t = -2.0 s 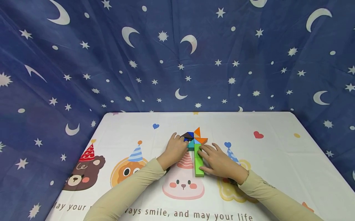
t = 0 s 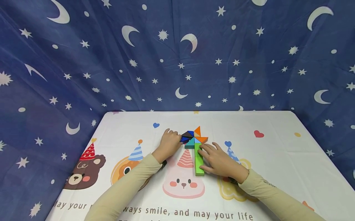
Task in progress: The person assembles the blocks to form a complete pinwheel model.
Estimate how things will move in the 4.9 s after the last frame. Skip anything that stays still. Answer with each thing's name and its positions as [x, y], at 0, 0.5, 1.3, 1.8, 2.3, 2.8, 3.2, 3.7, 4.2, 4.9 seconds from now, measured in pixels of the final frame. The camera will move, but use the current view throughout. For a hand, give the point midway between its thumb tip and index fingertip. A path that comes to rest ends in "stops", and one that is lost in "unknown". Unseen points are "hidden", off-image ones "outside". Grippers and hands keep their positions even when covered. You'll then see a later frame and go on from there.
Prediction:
small dark blue triangle block: [184, 139] [173, 140] hidden hidden hidden hidden hidden hidden hidden [173, 139]
left hand: [180, 141] [170, 140] [186, 147] [184, 147] [183, 147] [184, 143] [188, 143] [188, 142] [185, 141] [171, 140]

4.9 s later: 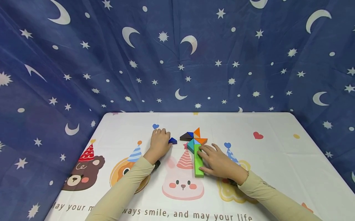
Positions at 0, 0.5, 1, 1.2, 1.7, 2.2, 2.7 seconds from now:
small dark blue triangle block: [172, 141] [184, 142] [189, 140] stops
left hand: [170, 141] [179, 143] [184, 144] [182, 140] [183, 136] [186, 135] [182, 138]

